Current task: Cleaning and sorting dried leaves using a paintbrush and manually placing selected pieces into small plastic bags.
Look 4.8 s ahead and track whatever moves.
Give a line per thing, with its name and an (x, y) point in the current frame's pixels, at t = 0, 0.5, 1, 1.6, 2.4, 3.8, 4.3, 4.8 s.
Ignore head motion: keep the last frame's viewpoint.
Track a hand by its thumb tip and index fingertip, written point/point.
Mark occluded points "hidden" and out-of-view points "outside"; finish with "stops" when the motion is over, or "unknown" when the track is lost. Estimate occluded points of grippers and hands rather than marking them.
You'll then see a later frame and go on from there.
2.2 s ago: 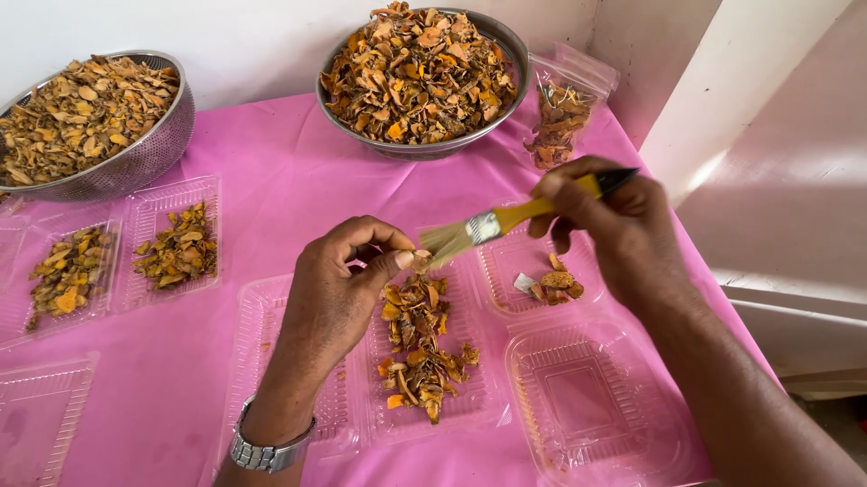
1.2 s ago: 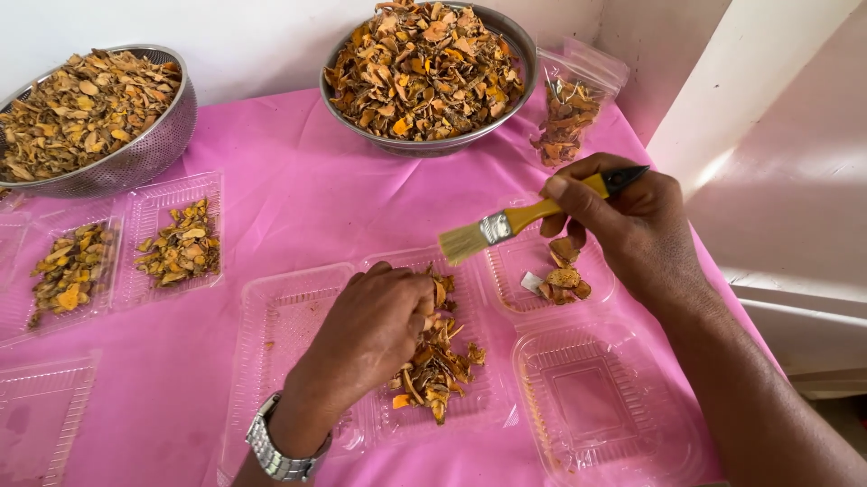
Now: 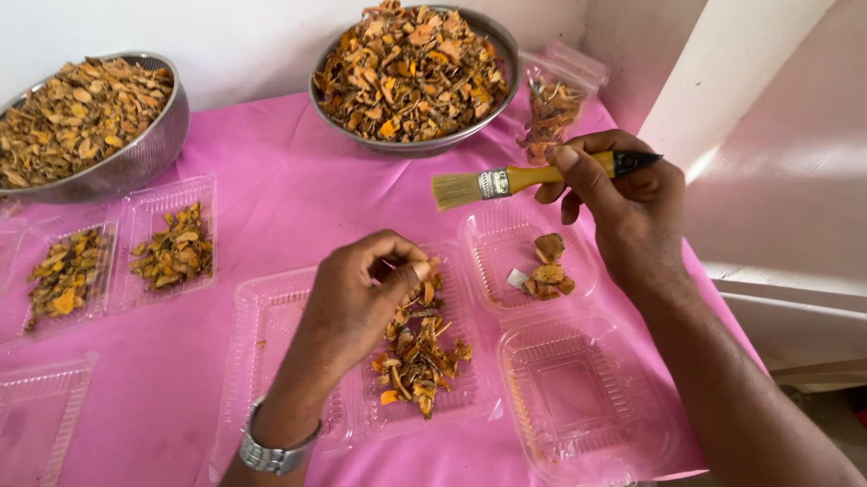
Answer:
yellow-handled paintbrush: (539, 176) (558, 153) (533, 184) (492, 227) (543, 183) (491, 239) (489, 237) (480, 257)
small orange dried slice: (421, 268) (513, 257) stops
tan dried slice: hidden hidden hidden (391, 257) (421, 255) hidden hidden hidden
orange-tan dried slice: hidden hidden hidden hidden hidden (395, 285) (391, 274) (384, 267)
left hand: (428, 273)/(426, 268) (452, 263)/(459, 257) (398, 335)/(391, 293) (386, 258)/(390, 256) (413, 256)/(424, 247) (386, 302)/(388, 291) (382, 265)/(392, 263) (378, 268)/(387, 252)
right hand: (561, 154)/(554, 160) (579, 131)/(574, 139) (549, 156)/(549, 166) (500, 217)/(500, 214) (553, 155)/(551, 161) (493, 234)/(488, 226) (511, 236)/(500, 218) (497, 251)/(482, 239)

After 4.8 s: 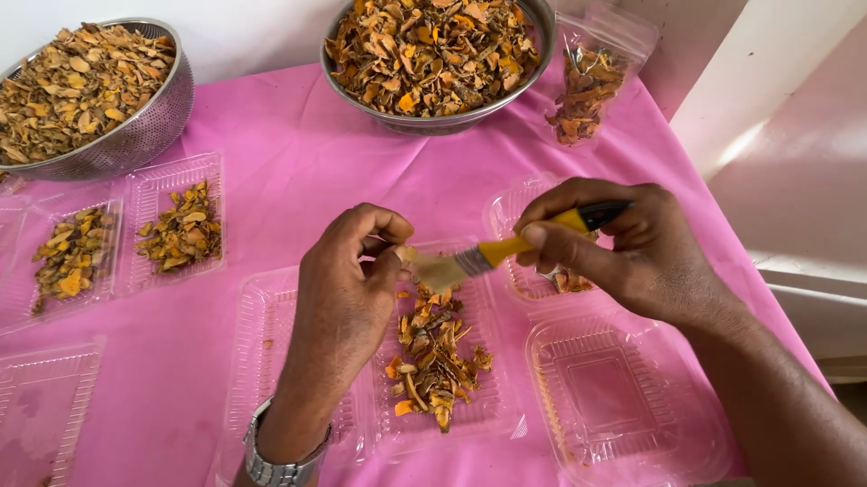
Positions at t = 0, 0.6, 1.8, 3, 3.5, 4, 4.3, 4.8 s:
yellow-handled paintbrush: (515, 246) (534, 203) (600, 142) (517, 222) (592, 141) (579, 154) (571, 167) (525, 241)
orange-tan dried slice: (405, 254) (425, 255) (601, 269) stops
thin dried slice: hidden hidden hidden (425, 262) (509, 238) hidden hidden hidden
yellowish dried slice: hidden hidden hidden hidden hidden hidden (434, 281) (420, 269)
left hand: (398, 255)/(409, 237) (410, 245)/(422, 234) (438, 305)/(432, 272) (415, 268)/(425, 276) (508, 251)/(509, 255) (441, 304)/(438, 278) (422, 291)/(423, 283) (412, 266)/(418, 267)
right hand: (535, 240)/(517, 227) (556, 185)/(543, 186) (624, 115)/(613, 128) (528, 217)/(519, 203) (612, 123)/(601, 126) (598, 133)/(589, 133) (586, 150)/(579, 146) (538, 237)/(526, 227)

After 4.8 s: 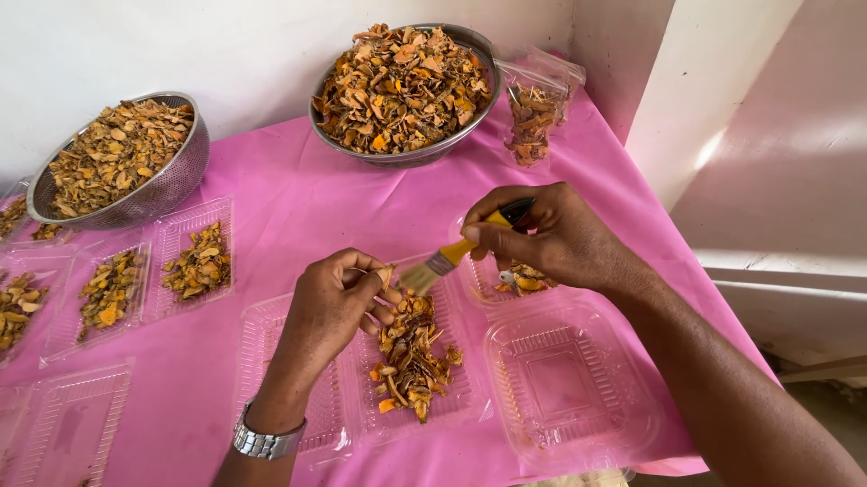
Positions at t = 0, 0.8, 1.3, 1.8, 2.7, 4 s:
yellow-handled paintbrush: (465, 246) (531, 155) (511, 174) (480, 225) (459, 247) (481, 216)
yellowish dried slice: (383, 276) (440, 239) (508, 272) hidden hidden hidden
left hand: (385, 277)/(392, 278) (440, 241)/(442, 242) (406, 309)/(412, 290) (401, 301)/(407, 291) (401, 289)/(401, 282) (391, 307)/(403, 291)
right hand: (474, 242)/(465, 235) (552, 128)/(544, 135) (521, 151)/(519, 159) (491, 210)/(486, 203) (468, 237)/(463, 232) (495, 199)/(489, 204)

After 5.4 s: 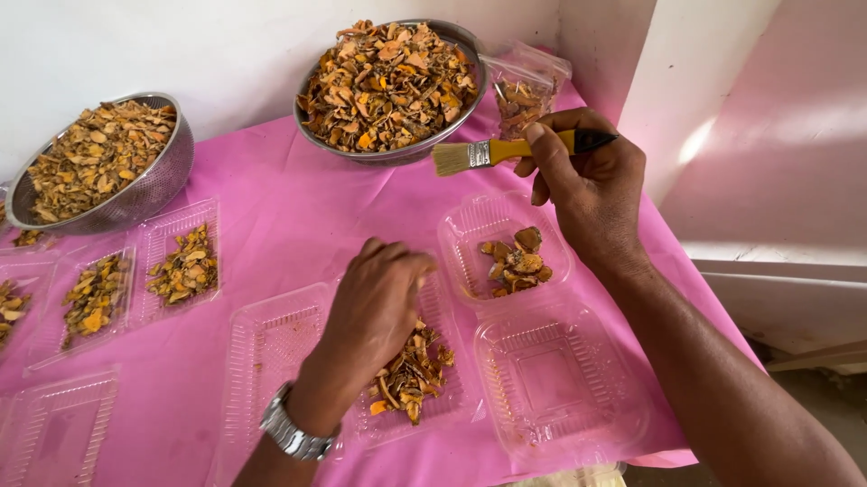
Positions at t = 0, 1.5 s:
yellow-handled paintbrush: (518, 149) (458, 230)
left hand: (410, 285)/(431, 276) (392, 285)/(391, 281)
right hand: (528, 129)/(525, 132) (465, 207)/(460, 214)

